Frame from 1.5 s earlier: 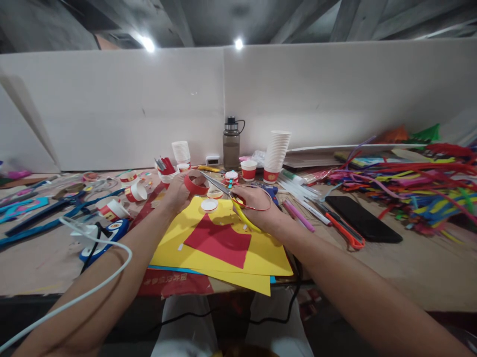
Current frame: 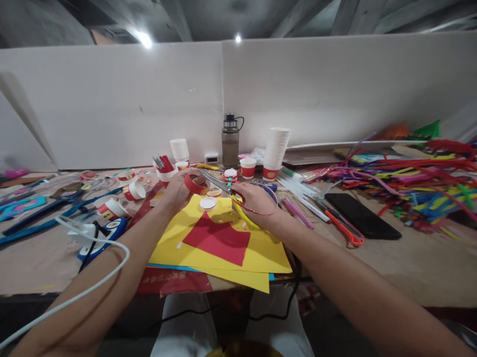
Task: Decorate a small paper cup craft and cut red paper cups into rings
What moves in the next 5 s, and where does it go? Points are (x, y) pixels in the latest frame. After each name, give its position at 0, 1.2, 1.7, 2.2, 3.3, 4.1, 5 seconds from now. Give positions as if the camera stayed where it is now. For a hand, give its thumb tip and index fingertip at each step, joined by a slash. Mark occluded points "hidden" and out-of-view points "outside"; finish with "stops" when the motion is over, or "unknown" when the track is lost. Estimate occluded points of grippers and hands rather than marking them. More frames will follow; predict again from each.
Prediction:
scissors with yellow and red handles: (232, 196) (232, 196) (233, 197) (242, 190) (224, 233) stops
red paper cup ring: (195, 181) (194, 182) (192, 181) (192, 180) (190, 176) (197, 182) (220, 191)
thin paper cup strip: (267, 210) (271, 219) (271, 219) hidden hidden hidden hidden
left hand: (207, 179)/(205, 180) (204, 176)/(202, 179) (204, 178)/(199, 178) (197, 174)/(192, 176) (194, 170)/(190, 174) (200, 176)/(194, 179) (225, 187)/(222, 186)
right hand: (233, 202)/(228, 191) (234, 201)/(229, 192) (234, 201)/(229, 194) (236, 177)/(235, 192) (239, 205)/(240, 204) (201, 197)/(202, 201) (229, 187)/(231, 193)

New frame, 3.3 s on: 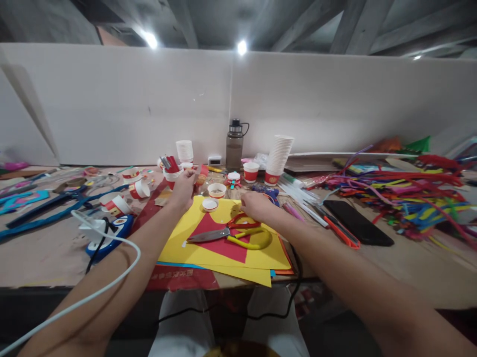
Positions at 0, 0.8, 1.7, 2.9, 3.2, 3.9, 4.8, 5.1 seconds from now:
scissors with yellow and red handles: (230, 234) (230, 234) (230, 234) (230, 234) (229, 233) (239, 201) stops
red paper cup ring: (198, 178) (203, 183) (226, 193) (215, 187) (198, 176) (187, 168) (204, 179) (207, 179)
left hand: (202, 172)/(197, 175) (207, 178)/(201, 180) (232, 190)/(228, 189) (225, 187)/(220, 186) (210, 177)/(202, 176) (201, 168)/(194, 164) (210, 174)/(204, 171) (208, 172)/(203, 170)
right hand: (242, 207)/(244, 207) (214, 198)/(214, 202) (235, 190)/(236, 195) (234, 189)/(233, 191) (242, 232)/(232, 222) (244, 208)/(236, 191) (230, 201)/(235, 202) (229, 202)/(236, 205)

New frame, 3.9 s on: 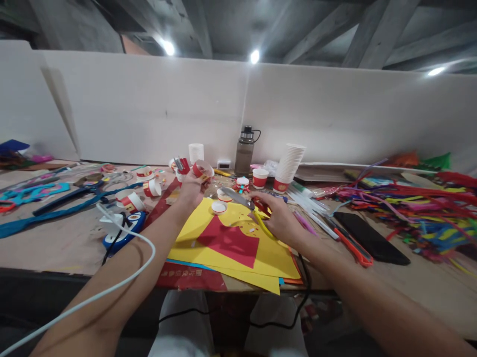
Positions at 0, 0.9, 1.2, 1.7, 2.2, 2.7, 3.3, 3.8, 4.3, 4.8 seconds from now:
red paper cup ring: (202, 171) (218, 183) (220, 182) (223, 181) (219, 181) stops
left hand: (216, 171)/(208, 167) (224, 178)/(218, 175) (222, 176)/(217, 174) (224, 178)/(219, 176) (224, 178)/(220, 177) (226, 179)/(221, 179) (229, 183)/(223, 183) (225, 176)/(220, 174) (228, 184)/(224, 180) (228, 181)/(224, 181)
right hand: (255, 214)/(248, 197) (241, 205)/(246, 207) (240, 207)/(247, 210) (239, 208)/(244, 210) (239, 206)/(242, 210) (240, 208)/(241, 209) (241, 207)/(237, 201) (242, 207)/(241, 205) stops

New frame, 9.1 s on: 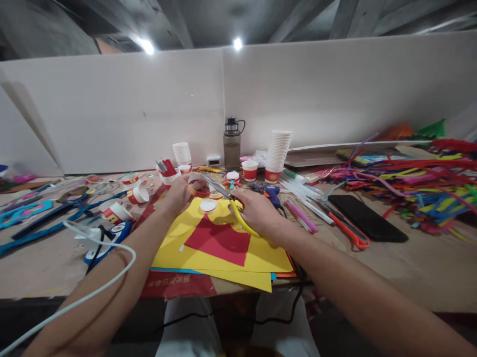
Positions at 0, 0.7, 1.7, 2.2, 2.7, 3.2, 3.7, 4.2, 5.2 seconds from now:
scissors with yellow and red handles: (232, 201) (231, 200) (232, 201) (231, 200) (231, 201) (232, 201) (231, 201) (253, 194) (281, 201)
red paper cup ring: (197, 183) (196, 182) (196, 184) (198, 184) (196, 185) (199, 185) (196, 185) (195, 186) (207, 187)
right hand: (231, 207)/(229, 196) (231, 204)/(229, 199) (232, 205)/(227, 197) (232, 205)/(228, 193) (231, 204)/(228, 199) (232, 205)/(230, 193) (233, 204)/(229, 197) (254, 198)/(258, 195) (238, 195)/(238, 198)

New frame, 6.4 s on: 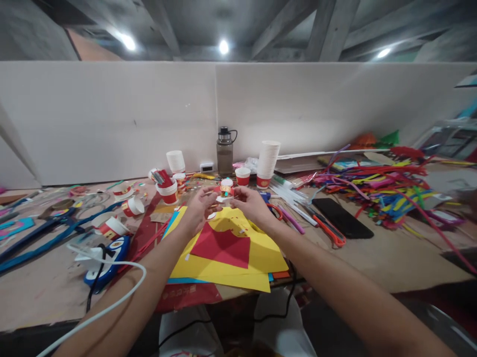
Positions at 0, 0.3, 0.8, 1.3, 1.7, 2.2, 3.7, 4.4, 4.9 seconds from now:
red paper cup ring: (221, 194) (221, 196) (219, 194) (224, 195) (222, 196) (221, 201) (209, 201) (224, 231) (220, 237)
left hand: (218, 193)/(217, 189) (215, 192)/(220, 189) (221, 201)/(214, 184) (216, 195)/(217, 196) (222, 203)/(221, 203) (227, 213)/(221, 187) (198, 187)/(211, 200) (225, 224)/(222, 231) (221, 236)/(226, 228)
right hand: (230, 201)/(229, 196) (234, 198)/(224, 194) (231, 194)/(226, 196) (230, 200)/(228, 194) (237, 189)/(234, 193) (229, 202)/(231, 197) (239, 223)/(235, 227) (227, 207)/(224, 208) (213, 214)/(220, 215)

